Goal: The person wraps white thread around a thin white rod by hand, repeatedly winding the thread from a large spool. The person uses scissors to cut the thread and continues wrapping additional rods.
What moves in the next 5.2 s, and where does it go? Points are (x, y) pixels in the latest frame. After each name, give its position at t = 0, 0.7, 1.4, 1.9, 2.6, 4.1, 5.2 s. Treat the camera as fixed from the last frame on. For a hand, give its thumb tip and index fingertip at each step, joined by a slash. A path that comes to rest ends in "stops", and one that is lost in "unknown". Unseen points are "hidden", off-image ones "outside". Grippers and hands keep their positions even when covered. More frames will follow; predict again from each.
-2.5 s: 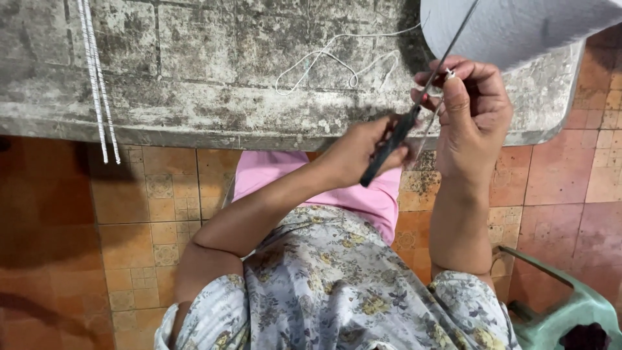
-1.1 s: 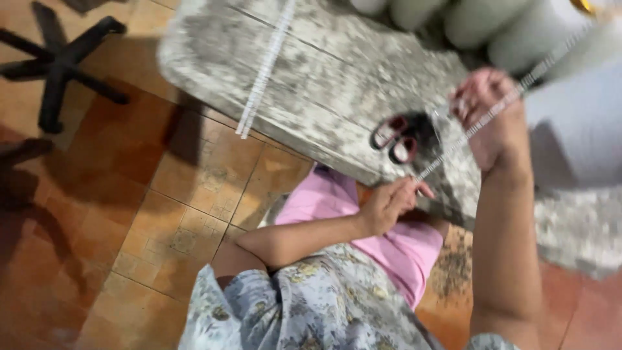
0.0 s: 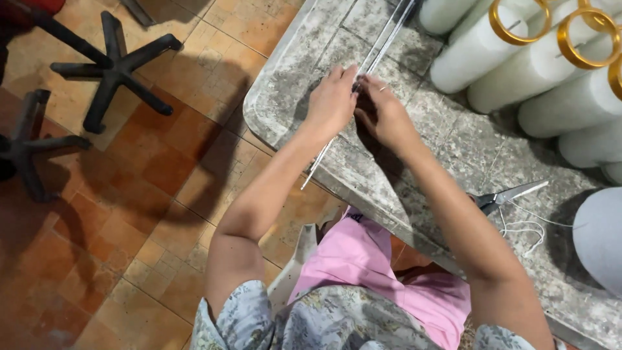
white thread-wrapped rod: (356, 86) (333, 100) (342, 106) (431, 153) stops
thin brown rod: hidden hidden hidden hidden hidden (576, 260) outside
loose white thread strand: (525, 228) (525, 228) (525, 228) (525, 228) (525, 228) (508, 216) (618, 269)
left hand: (354, 94)/(355, 67) (337, 91)/(336, 65) (353, 95)/(347, 73) (598, 165)/(617, 149) unknown
right hand: (356, 108)/(355, 84) (361, 129)/(343, 104) (386, 160)/(382, 137) (552, 257)/(572, 241) (571, 279)/(582, 271) (567, 267)/(569, 269) (580, 276)/(609, 277)

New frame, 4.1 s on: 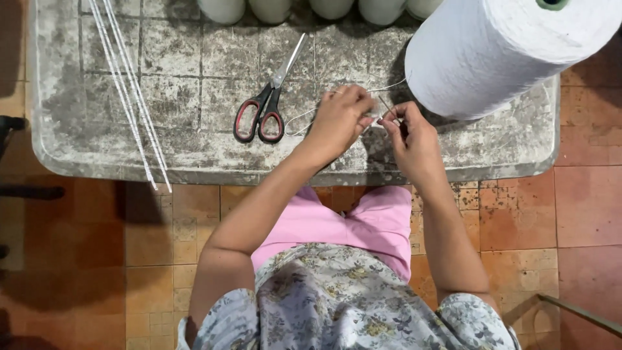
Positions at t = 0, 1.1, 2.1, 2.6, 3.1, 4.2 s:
thin brown rod: (389, 110) (399, 114) (464, 142) (496, 152) (461, 142) (424, 140)
loose white thread strand: (326, 105) (378, 101) (378, 85) (381, 86) (315, 109) (307, 105)
left hand: (370, 121)/(374, 107) (379, 100)/(382, 85) (325, 81)/(327, 69) (297, 63)/(297, 56) (422, 149)/(433, 120) (392, 141)/(397, 130)
right hand: (386, 121)/(389, 121) (367, 126)/(385, 112) (459, 111)/(458, 113) (503, 116)/(507, 128) (427, 139)/(428, 141) (406, 148)/(412, 130)

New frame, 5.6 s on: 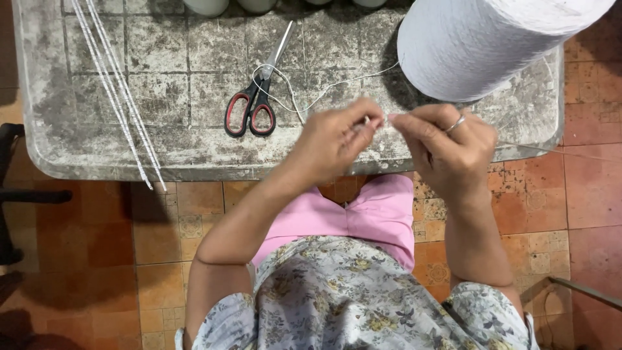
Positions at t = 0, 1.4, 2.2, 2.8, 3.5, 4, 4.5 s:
thin brown rod: (496, 143) (481, 125) (483, 119) (485, 130) (499, 123) (499, 121) (490, 128)
loose white thread strand: (303, 109) (303, 106) (309, 106) (310, 92) (320, 100) (314, 104) (314, 105)
left hand: (374, 128)/(381, 128) (375, 115)/(382, 114) (379, 140)/(385, 146) (378, 113)/(388, 124) (390, 140)/(397, 146) (383, 149)/(390, 154) (386, 156)/(392, 156)
right hand: (402, 114)/(394, 116) (395, 123)/(392, 126) (392, 119)/(392, 125) (395, 125)/(391, 131) (412, 123)/(409, 127) (413, 123)/(407, 128) (404, 129)/(400, 133)

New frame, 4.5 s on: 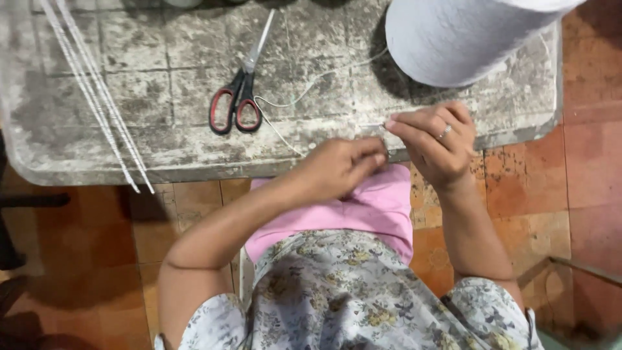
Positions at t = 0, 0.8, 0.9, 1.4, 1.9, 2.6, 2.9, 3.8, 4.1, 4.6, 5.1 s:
thin brown rod: (481, 118) (484, 121) (481, 122) (483, 118) (486, 124) (473, 132) (446, 139) (377, 116) (355, 70) (361, 68) (362, 70)
loose white thread strand: (296, 100) (294, 101) (296, 102) (296, 100) (304, 90) (308, 87) (312, 86) (306, 93) stops
left hand: (375, 150)/(381, 149) (376, 131)/(381, 137) (385, 154)/(388, 152) (384, 156)/(385, 158) (380, 153)/(378, 165) (369, 134)/(393, 139) (376, 145)/(393, 139) (381, 115)/(374, 111) (374, 118)/(376, 112) (376, 116)/(381, 112) (378, 113)/(377, 106)
right hand: (390, 122)/(387, 126) (403, 127)/(401, 134) (397, 122)/(402, 128) (398, 116)/(401, 122) (400, 122)/(391, 122) (389, 138)/(382, 141) (389, 133)/(387, 136) (372, 122)/(379, 120) (372, 124)/(379, 126) (371, 125)/(378, 126) (380, 125)/(375, 139)

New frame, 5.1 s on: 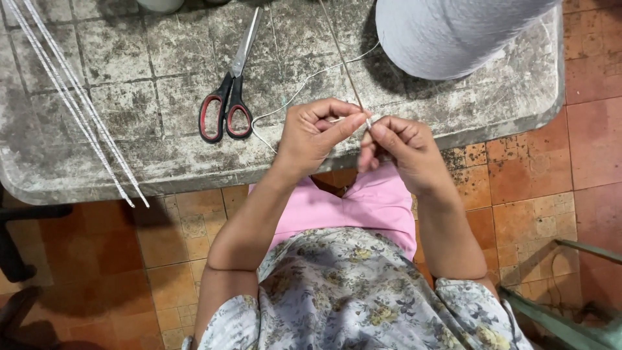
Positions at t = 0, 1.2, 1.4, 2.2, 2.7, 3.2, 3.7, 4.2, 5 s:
thin brown rod: (347, 70) (363, 79) (340, 78) (332, 86) (345, 84) (335, 82) (354, 81) (354, 82) (339, 82)
left hand: (367, 115)/(366, 108) (371, 123)/(371, 118) (370, 123)/(364, 112) (374, 131)/(375, 124) (366, 126)/(372, 108) (369, 135)/(368, 107) (363, 120)/(360, 124) (358, 118)/(356, 117) (366, 123)/(361, 122)
right hand: (370, 126)/(366, 141) (363, 132)/(353, 149) (373, 136)/(361, 157) (376, 146)/(369, 170) (369, 146)/(362, 169) (366, 147)/(362, 174) (359, 142)/(355, 146) (352, 142)/(351, 137) (364, 140)/(352, 151)

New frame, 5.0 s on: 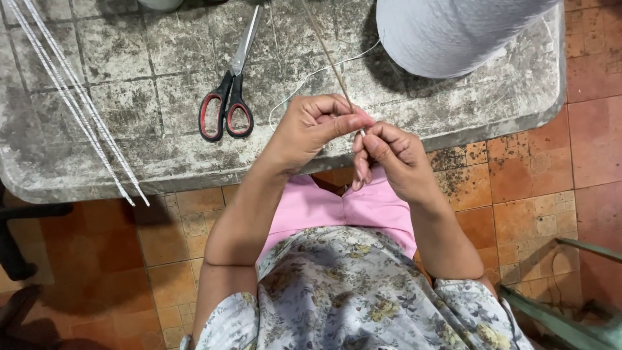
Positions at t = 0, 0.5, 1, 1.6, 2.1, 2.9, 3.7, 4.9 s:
thin brown rod: (339, 80) (332, 81) (334, 97) (342, 82) (366, 83) (368, 86) (366, 84) (352, 89)
loose white thread strand: (298, 87) (303, 81) (307, 77) (311, 75) (320, 70) (323, 68) stops
left hand: (366, 122)/(361, 120) (362, 125)/(359, 120) (363, 120)/(359, 116) (365, 116)/(352, 124) (370, 115)/(375, 111) (378, 123)/(369, 123) (374, 111)/(374, 105) (366, 112)/(358, 109)
right hand: (364, 139)/(352, 150) (360, 144)/(348, 159) (358, 143)/(345, 161) (359, 144)/(347, 159) (378, 129)/(363, 142) (356, 135)/(359, 139) (380, 121)/(368, 129) (357, 127)/(370, 120)

